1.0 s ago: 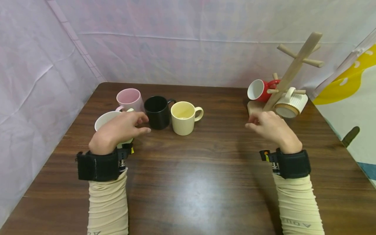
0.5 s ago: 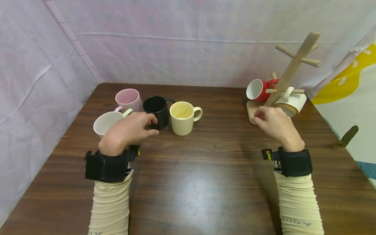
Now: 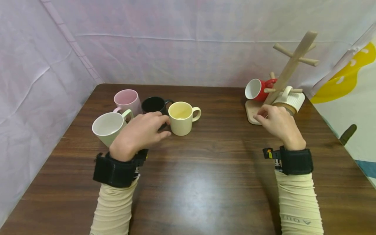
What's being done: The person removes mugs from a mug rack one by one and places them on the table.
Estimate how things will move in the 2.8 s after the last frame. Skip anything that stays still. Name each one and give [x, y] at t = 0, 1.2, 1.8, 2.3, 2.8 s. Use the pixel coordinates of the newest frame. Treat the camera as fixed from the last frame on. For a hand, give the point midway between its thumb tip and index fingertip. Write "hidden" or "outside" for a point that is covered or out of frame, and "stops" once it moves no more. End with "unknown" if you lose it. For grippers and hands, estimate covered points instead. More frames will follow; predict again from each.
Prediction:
left hand: [168, 130] [180, 136] [183, 139] [185, 141] [186, 142]
right hand: [254, 116] [269, 105] [275, 104] [279, 105] [288, 106]

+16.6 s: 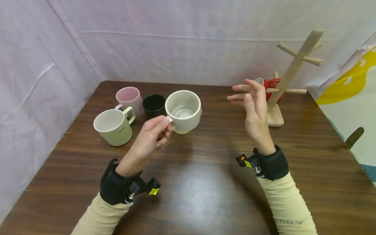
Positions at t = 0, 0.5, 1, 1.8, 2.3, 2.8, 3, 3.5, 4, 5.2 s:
white ribbed mug: [183, 112] [170, 114] [159, 118] [152, 123] [152, 127] [152, 130] stops
left hand: [168, 125] [157, 129] [149, 133] [144, 135] [144, 138] [144, 141] [144, 141] [143, 143] [140, 140] [179, 101]

